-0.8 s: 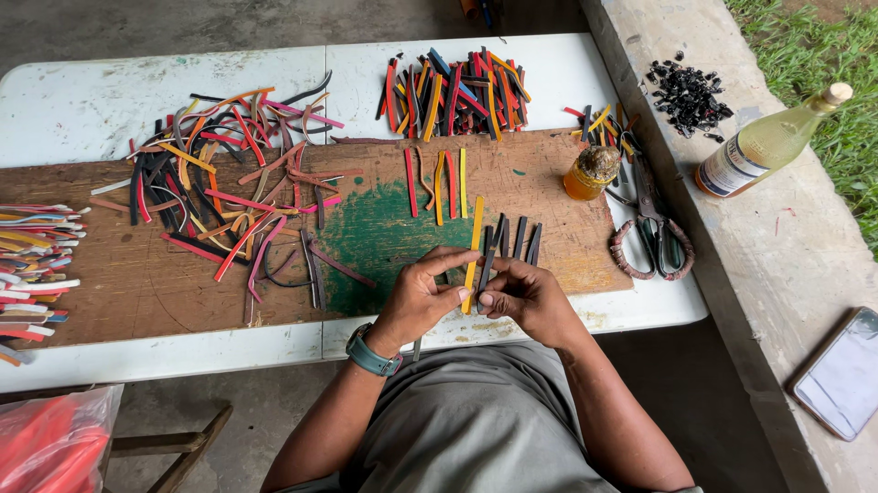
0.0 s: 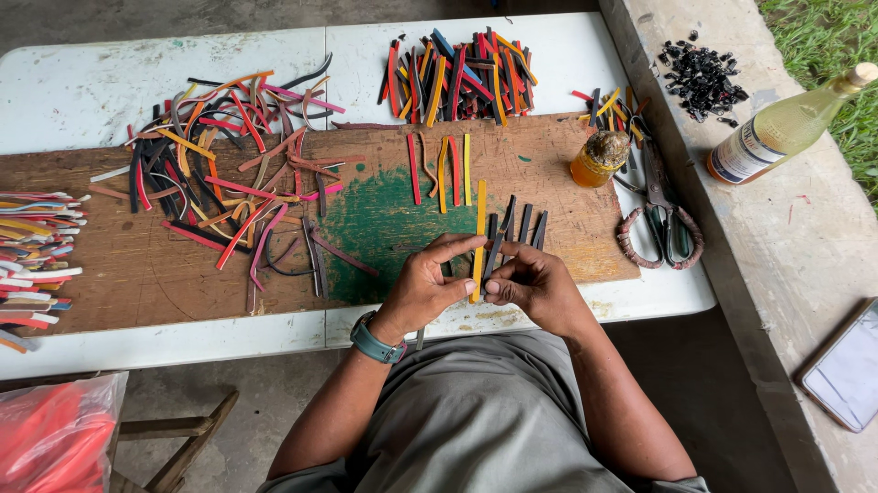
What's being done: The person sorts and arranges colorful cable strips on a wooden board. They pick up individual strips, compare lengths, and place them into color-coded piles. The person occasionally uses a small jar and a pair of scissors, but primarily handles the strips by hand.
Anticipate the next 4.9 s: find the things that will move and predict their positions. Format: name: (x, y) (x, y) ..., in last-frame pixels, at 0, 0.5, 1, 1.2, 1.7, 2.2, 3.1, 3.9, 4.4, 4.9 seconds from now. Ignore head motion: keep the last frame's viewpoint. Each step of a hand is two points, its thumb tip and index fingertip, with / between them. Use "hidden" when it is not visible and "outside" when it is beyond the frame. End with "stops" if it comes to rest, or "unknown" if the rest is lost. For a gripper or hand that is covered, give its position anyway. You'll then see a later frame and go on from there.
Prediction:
long black strip: (498, 242) (494, 242) (518, 235) (506, 232) (498, 236) (498, 237) (494, 233) (494, 221) (488, 226) (483, 237)
left hand: (472, 284)/(485, 239) (473, 284)/(483, 237) (470, 283)/(480, 234) (475, 291)/(487, 240) (477, 291)/(491, 241) (476, 290)/(487, 239) (478, 287)/(484, 235) (471, 259)/(453, 223) (470, 256)/(454, 226) (471, 254)/(470, 228)
right hand: (492, 286)/(491, 249) (493, 286)/(491, 250) (505, 273)/(506, 238) (501, 277)/(499, 239) (497, 283)/(495, 242) (497, 285)/(495, 245) (491, 285)/(494, 244) (493, 265)/(492, 258) (491, 263)/(489, 259) (489, 258)/(488, 248)

